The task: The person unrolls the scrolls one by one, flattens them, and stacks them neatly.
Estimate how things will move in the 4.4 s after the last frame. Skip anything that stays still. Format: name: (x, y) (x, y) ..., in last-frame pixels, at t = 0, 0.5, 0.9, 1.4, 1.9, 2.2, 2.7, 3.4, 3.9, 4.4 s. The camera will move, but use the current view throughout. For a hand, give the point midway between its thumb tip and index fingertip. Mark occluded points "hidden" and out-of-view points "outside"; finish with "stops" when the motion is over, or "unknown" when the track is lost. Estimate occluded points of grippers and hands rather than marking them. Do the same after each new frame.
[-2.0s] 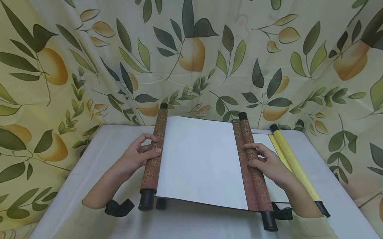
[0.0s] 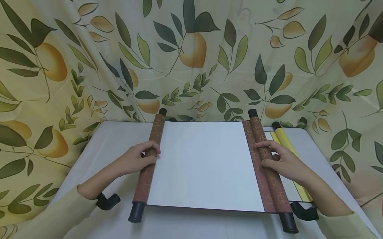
left hand: (164, 156) (162, 156) (160, 156) (158, 155) (154, 155) (154, 156) (150, 156) (146, 155) (141, 153) (139, 154)
right hand: (264, 153) (267, 154) (269, 153) (270, 153) (271, 153) (272, 154) (273, 154) (275, 155) stops

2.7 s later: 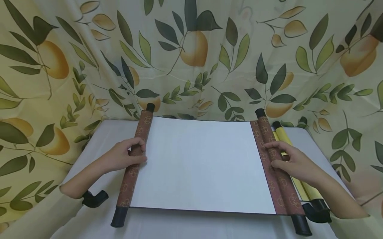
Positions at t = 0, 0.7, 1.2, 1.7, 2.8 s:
left hand: (151, 155) (147, 153) (142, 151) (140, 152) (148, 155)

